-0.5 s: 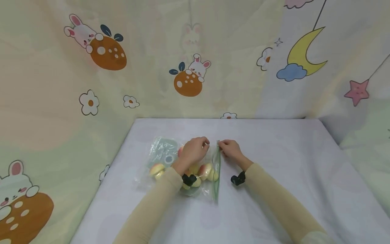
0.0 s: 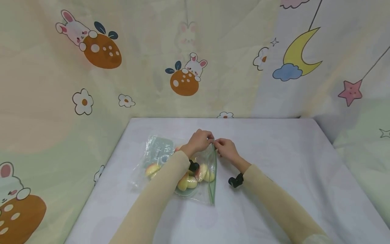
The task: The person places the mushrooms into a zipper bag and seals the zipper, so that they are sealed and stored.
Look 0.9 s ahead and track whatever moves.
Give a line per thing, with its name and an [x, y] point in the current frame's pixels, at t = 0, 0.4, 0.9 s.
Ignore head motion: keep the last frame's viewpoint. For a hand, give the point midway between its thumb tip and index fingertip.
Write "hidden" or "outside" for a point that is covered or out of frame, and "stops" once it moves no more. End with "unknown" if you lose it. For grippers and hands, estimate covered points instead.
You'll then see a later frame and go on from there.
left hand: [215, 141] [214, 140] [208, 136]
right hand: [215, 144] [216, 148] [215, 169]

